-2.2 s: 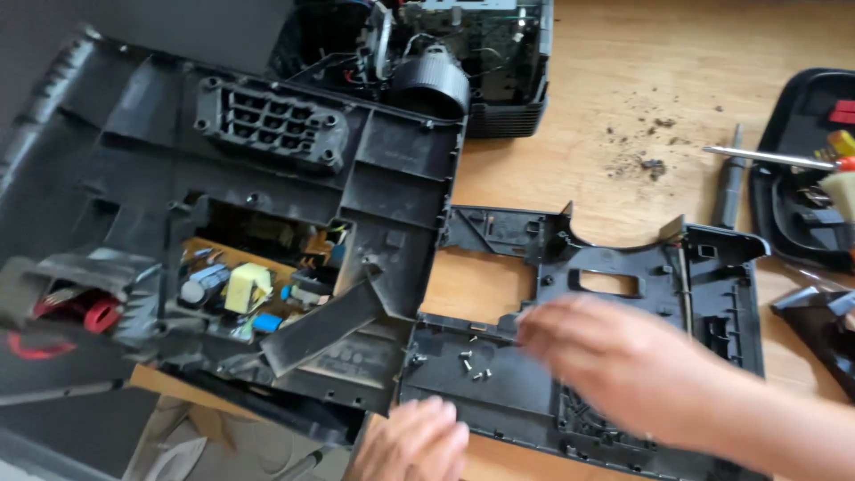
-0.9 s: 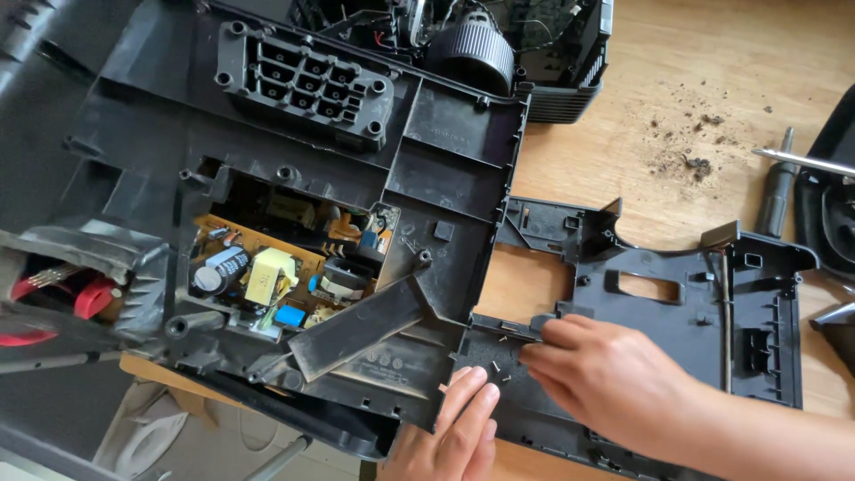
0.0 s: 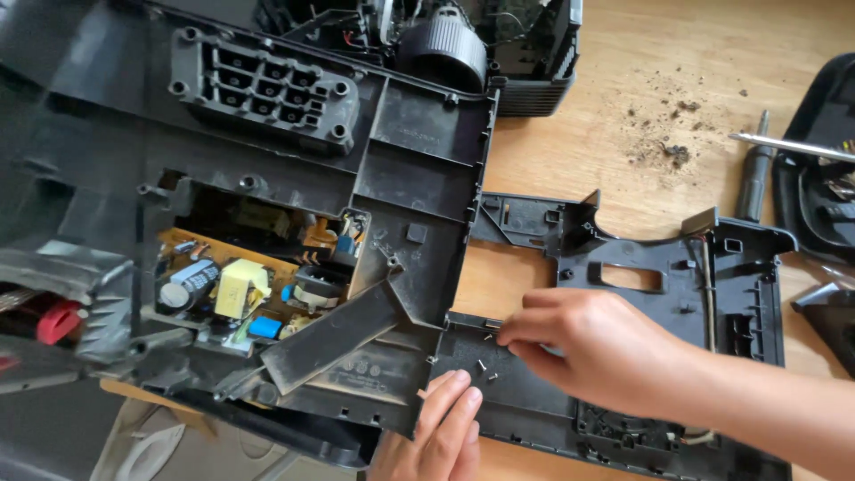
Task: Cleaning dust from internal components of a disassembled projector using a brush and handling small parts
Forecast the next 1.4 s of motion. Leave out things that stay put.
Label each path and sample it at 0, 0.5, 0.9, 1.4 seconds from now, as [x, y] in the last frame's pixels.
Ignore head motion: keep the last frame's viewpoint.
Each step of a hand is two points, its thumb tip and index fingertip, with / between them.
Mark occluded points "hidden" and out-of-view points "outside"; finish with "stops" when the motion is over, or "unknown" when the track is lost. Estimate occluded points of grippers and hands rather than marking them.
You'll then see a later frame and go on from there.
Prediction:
right hand: [512, 346]/[502, 349] [484, 358]/[485, 345] [524, 356]/[510, 357] [486, 376]/[478, 368]

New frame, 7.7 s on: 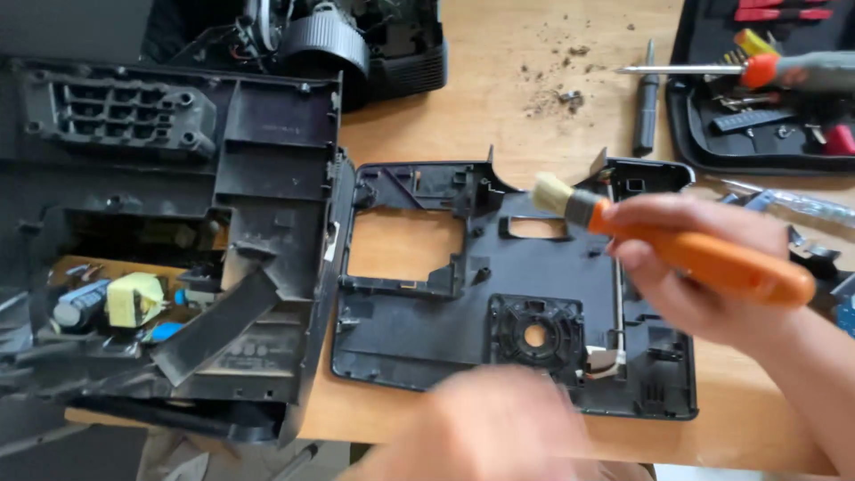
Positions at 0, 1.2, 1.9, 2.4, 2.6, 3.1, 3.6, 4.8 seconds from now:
orange-handled brush: [675, 243] [673, 258] [609, 294] [544, 379] [532, 361] [542, 144] [438, 161] [448, 167]
right hand: [628, 254]/[611, 225] [638, 281]/[607, 298] [594, 312]/[561, 300] [534, 387]/[502, 372] [528, 383]/[504, 364] [523, 170]/[505, 148] [432, 154]/[428, 162] [440, 164]/[441, 170]

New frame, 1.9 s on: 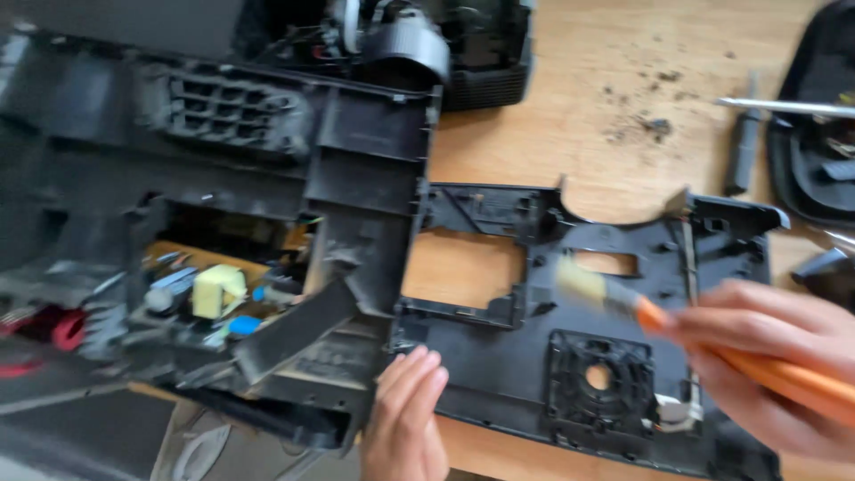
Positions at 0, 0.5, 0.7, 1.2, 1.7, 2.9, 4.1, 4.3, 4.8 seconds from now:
orange-handled brush: [708, 341] [616, 417] [605, 397] [643, 172] [523, 177] [534, 185] [548, 190] [562, 199] [548, 182]
left hand: [430, 407]/[440, 368] [434, 389]/[418, 340] [457, 386]/[432, 347] [485, 385]/[449, 319] [485, 381]/[455, 316] [488, 376]/[448, 311] [486, 378]/[452, 320] stops
right hand: [689, 358]/[649, 339] [604, 424]/[569, 402] [599, 419]/[574, 395] [619, 198]/[599, 171] [520, 170]/[511, 177] [528, 182]/[525, 187] [533, 191]/[538, 192] [538, 186]/[549, 206] [541, 165]/[555, 184]

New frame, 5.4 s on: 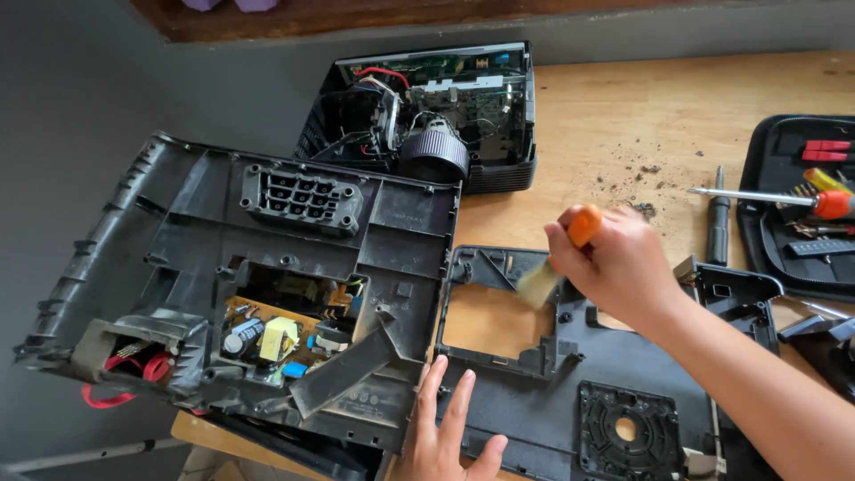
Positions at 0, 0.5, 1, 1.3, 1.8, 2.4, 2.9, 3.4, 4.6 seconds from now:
orange-handled brush: [564, 250] [577, 255] [568, 204] [531, 246] [537, 250] [516, 286] [512, 312] [548, 262] [519, 192]
left hand: [502, 433]/[470, 375] [500, 431]/[471, 375] [503, 436]/[473, 381] [507, 439]/[479, 381] [507, 438]/[480, 381] [507, 440]/[454, 369] [506, 438]/[457, 370] [512, 448]/[469, 373] [519, 466]/[488, 390]
right hand: [552, 230]/[570, 244] [565, 227]/[576, 250] [557, 218]/[555, 209] [524, 255]/[517, 243] [533, 246]/[532, 248] [507, 299]/[499, 291] [507, 317]/[494, 313] [542, 282]/[527, 256] [491, 195]/[493, 197]

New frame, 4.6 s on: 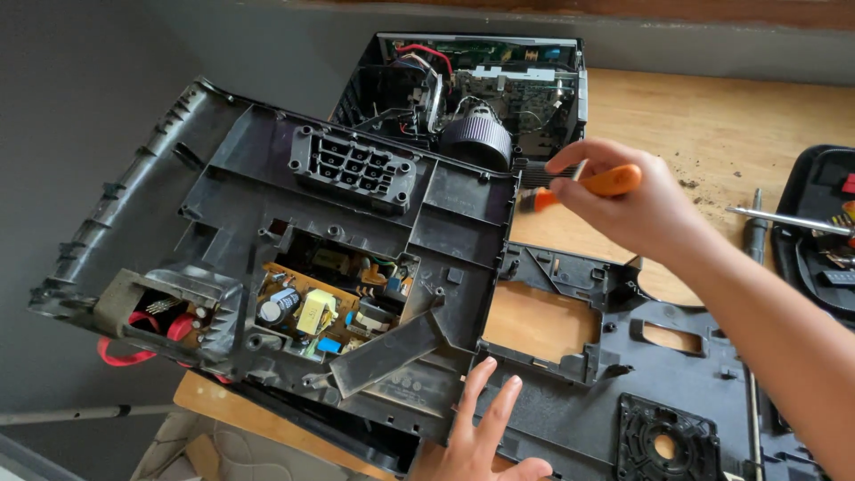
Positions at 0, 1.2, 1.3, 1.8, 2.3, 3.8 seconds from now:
orange-handled brush: [581, 188] [579, 206] [566, 221] [559, 212] [549, 220] [604, 209]
left hand: [547, 462]/[518, 384] [545, 464]/[517, 389] [548, 464]/[517, 385] [547, 462]/[518, 384] [548, 460]/[517, 386] outside
right hand: [552, 188]/[551, 191] [562, 213]/[559, 208] [561, 218]/[559, 216] [551, 214]/[544, 217] [543, 216]/[535, 209] [595, 211]/[592, 209]

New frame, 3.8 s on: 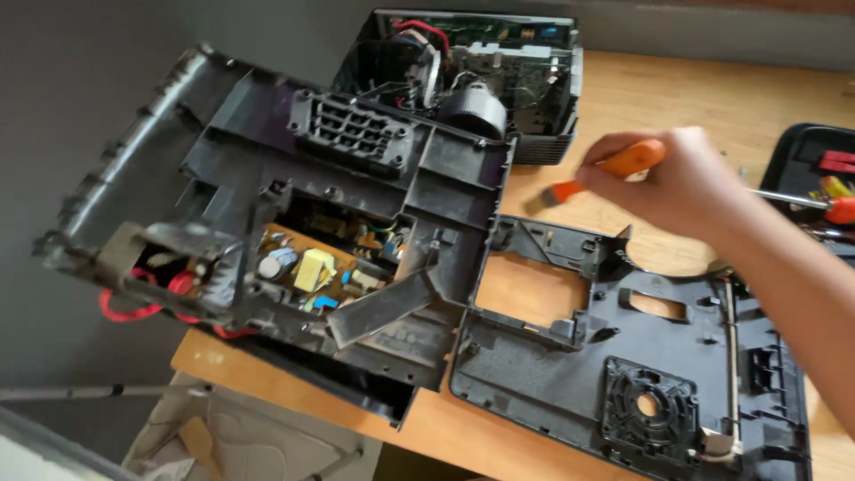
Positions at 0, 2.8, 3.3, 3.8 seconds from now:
orange-handled brush: [594, 175] [632, 174] [638, 176] [631, 204]
right hand: [586, 176]/[583, 176] [616, 176]/[614, 176] [623, 181]/[618, 180] [617, 194]/[628, 211]

